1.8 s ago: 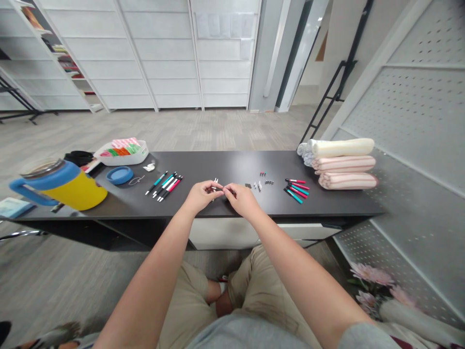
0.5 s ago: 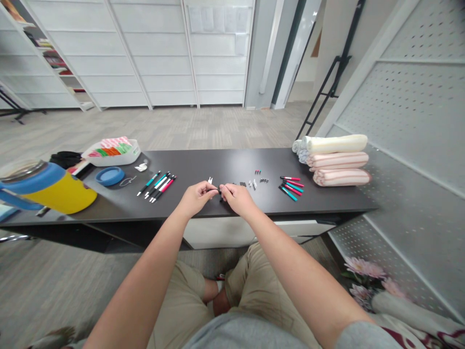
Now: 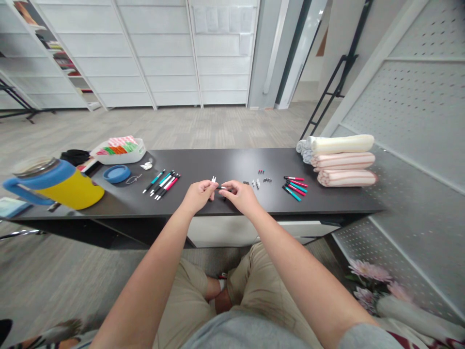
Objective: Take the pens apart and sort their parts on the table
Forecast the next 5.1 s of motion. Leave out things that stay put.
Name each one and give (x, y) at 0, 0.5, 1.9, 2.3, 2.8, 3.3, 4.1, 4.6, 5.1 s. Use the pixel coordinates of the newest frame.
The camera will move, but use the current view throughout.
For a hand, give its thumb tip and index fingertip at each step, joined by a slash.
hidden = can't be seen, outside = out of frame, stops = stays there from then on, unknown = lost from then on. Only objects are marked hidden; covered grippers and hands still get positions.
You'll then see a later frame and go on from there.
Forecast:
left hand: (217, 184)/(214, 196) (218, 186)/(214, 198) (214, 183)/(213, 190) (214, 182)/(214, 188) (215, 183)/(214, 189) (215, 184)/(215, 181) (216, 187)/(216, 186) stops
right hand: (221, 191)/(222, 188) (222, 190)/(221, 192) (275, 184)/(274, 184) (275, 184)/(275, 181) (275, 183)/(275, 182) (246, 191)/(245, 188) (222, 193)/(221, 193) stops

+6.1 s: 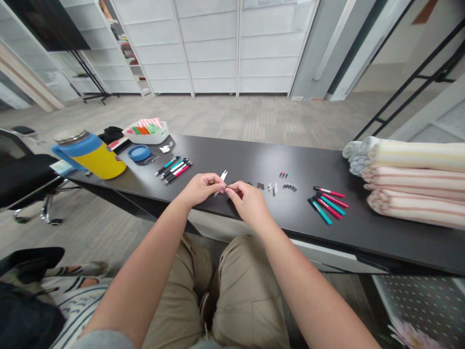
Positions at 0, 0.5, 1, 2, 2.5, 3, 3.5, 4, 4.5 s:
left hand: (225, 186)/(224, 188) (222, 184)/(221, 185) (223, 183)/(221, 184) (225, 190)/(225, 185) (223, 188)/(224, 182) (223, 189)/(225, 185) (223, 188)/(221, 191) (226, 194)/(219, 199) (225, 193)/(220, 198)
right hand: (227, 190)/(226, 192) (229, 190)/(228, 188) (228, 191)/(228, 187) (227, 190)/(226, 191) (229, 188)/(228, 193) (226, 192)/(224, 197) (220, 197)/(223, 177) (221, 198)/(224, 182) (220, 200)/(223, 185)

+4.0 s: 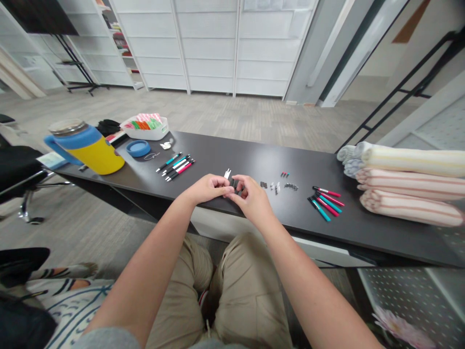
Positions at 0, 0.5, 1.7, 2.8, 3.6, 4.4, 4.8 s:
thin black pen tube: hidden hidden hidden hidden (224, 188) (224, 187) (219, 175)
black rubber pen grip: hidden hidden hidden (235, 195) (233, 193) (230, 191) (254, 189)
left hand: (234, 191)/(226, 196) (233, 190)/(227, 195) (231, 188)/(228, 195) (231, 184)/(222, 195) (229, 182)/(218, 193) (228, 181)/(217, 191) (219, 169)/(212, 182)
right hand: (228, 195)/(231, 180) (227, 197)/(230, 182) (224, 201)/(228, 186) (227, 192)/(227, 196) (229, 192)/(235, 204) (231, 192)/(238, 207) (251, 187)/(252, 207)

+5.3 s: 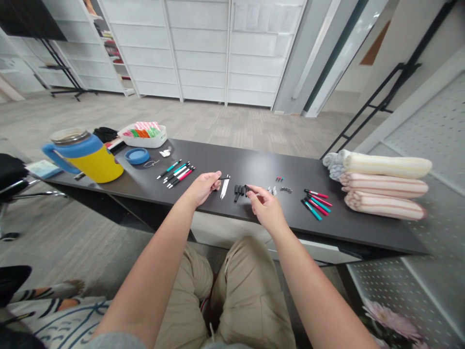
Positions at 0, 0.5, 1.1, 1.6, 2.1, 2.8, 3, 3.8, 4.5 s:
thin black pen tube: (224, 178) (223, 178) (224, 177) (223, 178) (236, 195) (259, 190) (263, 192) hidden hidden
left hand: (221, 173)/(215, 186) (222, 172)/(214, 185) (221, 172)/(214, 185) (222, 172)/(215, 185) (235, 193)/(225, 199) (230, 183)/(227, 193) stops

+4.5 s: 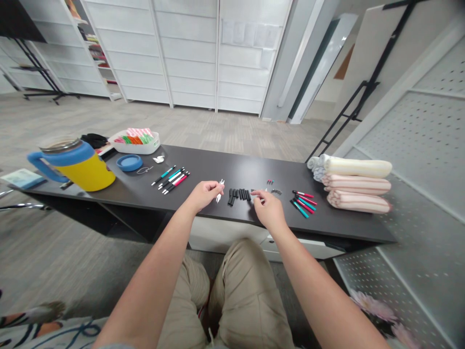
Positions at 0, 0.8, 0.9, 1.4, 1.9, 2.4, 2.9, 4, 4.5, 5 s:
red pen with black grip: (177, 182) (177, 182) (177, 182) (177, 182) (177, 182) (177, 182) (177, 182) (177, 182) (177, 182) (193, 180)
left hand: (224, 186)/(221, 196) (223, 185)/(220, 195) (223, 184)/(220, 194) (223, 184)/(220, 194) (223, 183)/(220, 194) (222, 183)/(219, 193) (222, 183)/(219, 193) (190, 180)/(189, 179) (183, 182)/(181, 182) (190, 182)/(188, 183)

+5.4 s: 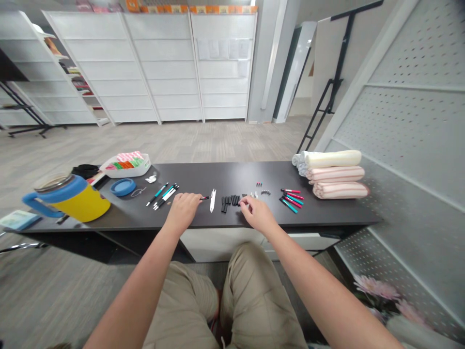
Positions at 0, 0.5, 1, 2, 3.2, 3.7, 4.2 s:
red pen with black grip: (198, 199) (227, 204) (228, 205) (228, 202) (228, 202) (226, 200) (222, 197)
left hand: (201, 202)/(201, 199) (223, 209)/(228, 206) (222, 207)/(224, 205) (223, 205)/(222, 203) (223, 205)/(221, 203) (223, 203)/(220, 204) (220, 200)/(218, 201)
right hand: (242, 204)/(240, 206) (238, 208)/(239, 215) (240, 207)/(244, 215) (242, 203)/(241, 208) (241, 203)/(240, 207) (244, 202)/(243, 202) (254, 184)/(253, 185)

